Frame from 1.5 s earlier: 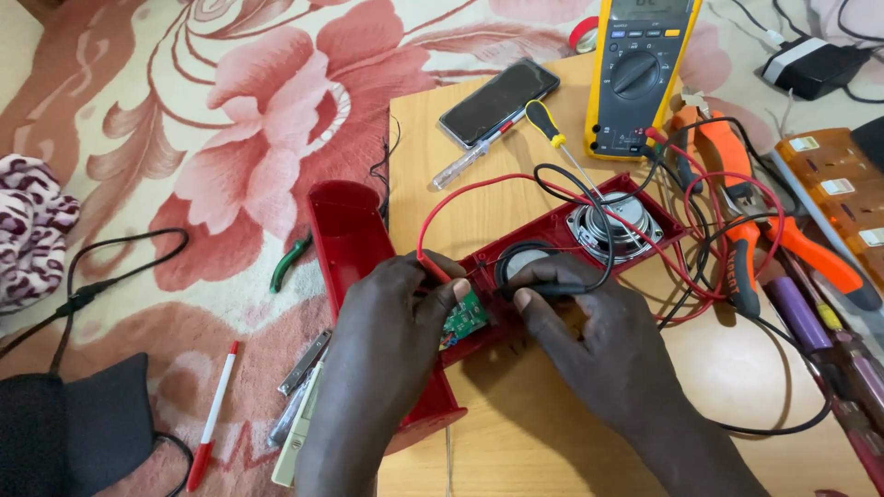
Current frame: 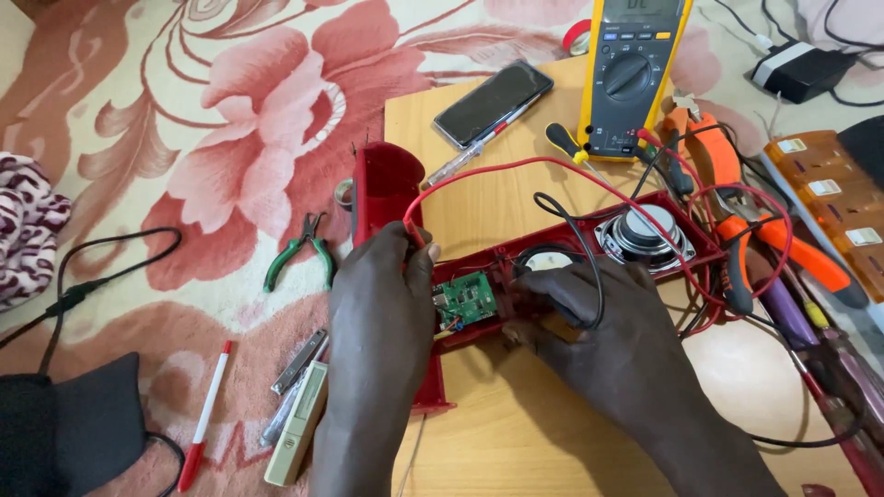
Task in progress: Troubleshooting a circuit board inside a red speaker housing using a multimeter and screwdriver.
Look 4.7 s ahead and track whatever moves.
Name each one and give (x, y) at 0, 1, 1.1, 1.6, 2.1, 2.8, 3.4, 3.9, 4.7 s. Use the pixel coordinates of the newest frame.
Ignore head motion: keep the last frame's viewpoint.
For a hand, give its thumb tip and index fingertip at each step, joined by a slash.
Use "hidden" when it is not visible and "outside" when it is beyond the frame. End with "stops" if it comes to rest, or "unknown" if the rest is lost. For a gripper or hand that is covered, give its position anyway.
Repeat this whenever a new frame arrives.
red multimeter probe: (417, 239) (461, 263) (460, 268) (487, 296) (499, 301) (465, 304) (456, 294) stops
black multimeter probe: (555, 311) (567, 280) (569, 281) (548, 297) (550, 280) stops
left hand: (425, 246)/(421, 277) (476, 264)/(476, 255) (476, 271)/(478, 268) (479, 306)/(475, 283) (488, 308)/(487, 307) (473, 309)/(471, 290) (466, 301)/(463, 290) (464, 291)/(462, 268) (460, 301)/(459, 296)
right hand: (511, 327)/(516, 286) (549, 281)/(531, 256) (552, 283)/(536, 260) (524, 295)/(510, 283) (537, 292)/(533, 270) (548, 286)/(539, 267) stops

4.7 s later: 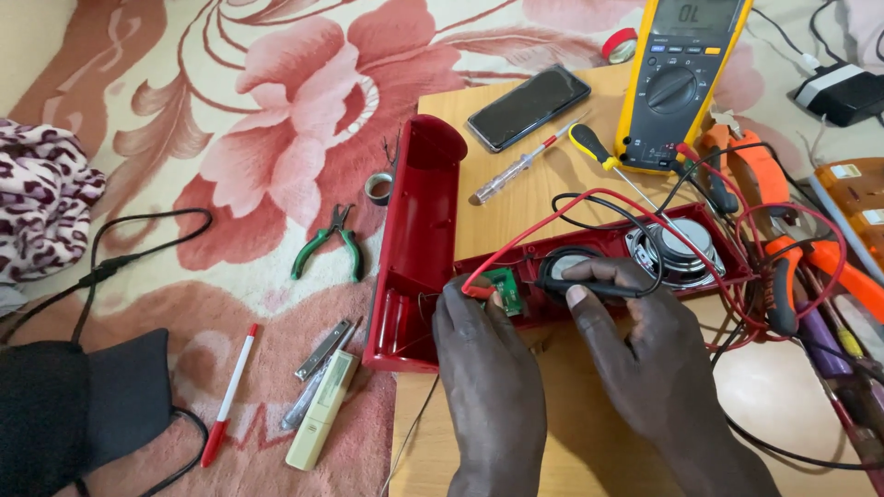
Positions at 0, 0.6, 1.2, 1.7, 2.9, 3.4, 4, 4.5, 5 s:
red multimeter probe: (479, 291) (477, 291) (475, 294) (481, 296) (481, 301) (495, 311) stops
left hand: (488, 303)/(487, 297) (487, 301)/(486, 296) (484, 305)/(487, 301) (492, 307)/(490, 297) (486, 310)/(481, 296) (502, 315)/(496, 306) (499, 315)/(477, 299) stops

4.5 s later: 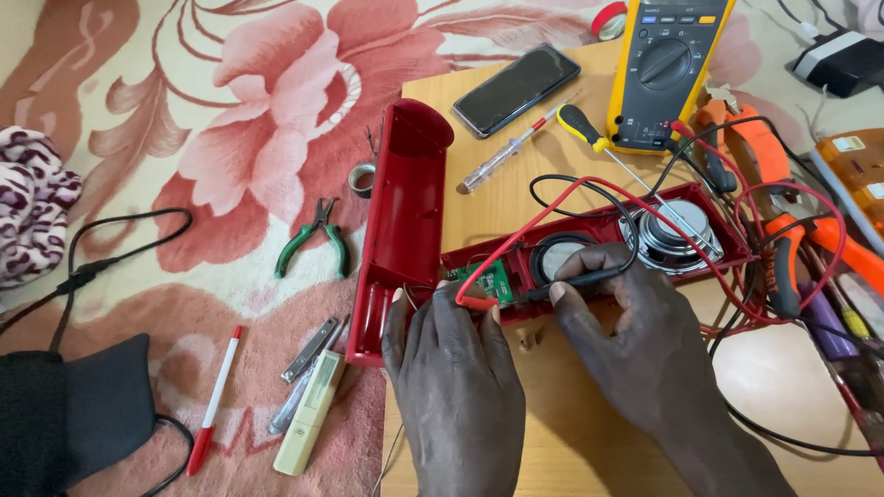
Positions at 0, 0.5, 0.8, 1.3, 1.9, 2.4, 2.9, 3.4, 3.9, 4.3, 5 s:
left hand: (486, 313)/(465, 293) (483, 314)/(465, 295) (484, 315)/(466, 295) (486, 313)/(465, 295) (485, 314)/(465, 294) (483, 313)/(462, 291) (485, 312)/(464, 293) (484, 312)/(464, 293) (484, 313)/(466, 295) (484, 308)/(472, 309) (478, 311)/(465, 303)

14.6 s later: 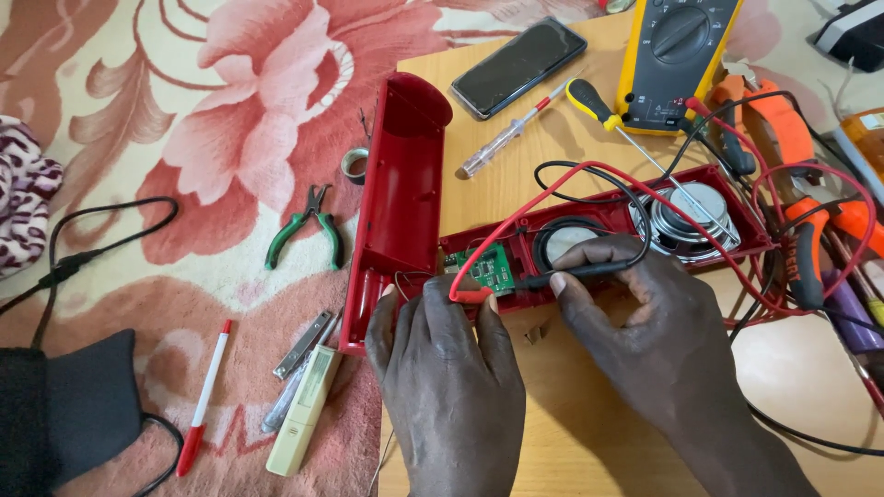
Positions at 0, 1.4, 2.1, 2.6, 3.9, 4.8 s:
red multimeter probe: (471, 297) (471, 296) (479, 291) (541, 274) (494, 229) (494, 223)
black multimeter probe: (564, 275) (564, 275) (576, 265) (596, 258) (536, 227) (535, 220)
left hand: (484, 304)/(463, 292) (483, 302)/(465, 300) (488, 302)/(469, 291) (526, 284)/(522, 258) (504, 258)/(493, 247) (500, 251)/(491, 244)
right hand: (564, 281)/(567, 264) (564, 282)/(567, 264) (579, 273)/(590, 252) (577, 271)/(584, 251) (553, 338)/(548, 323) (606, 280)/(590, 271)

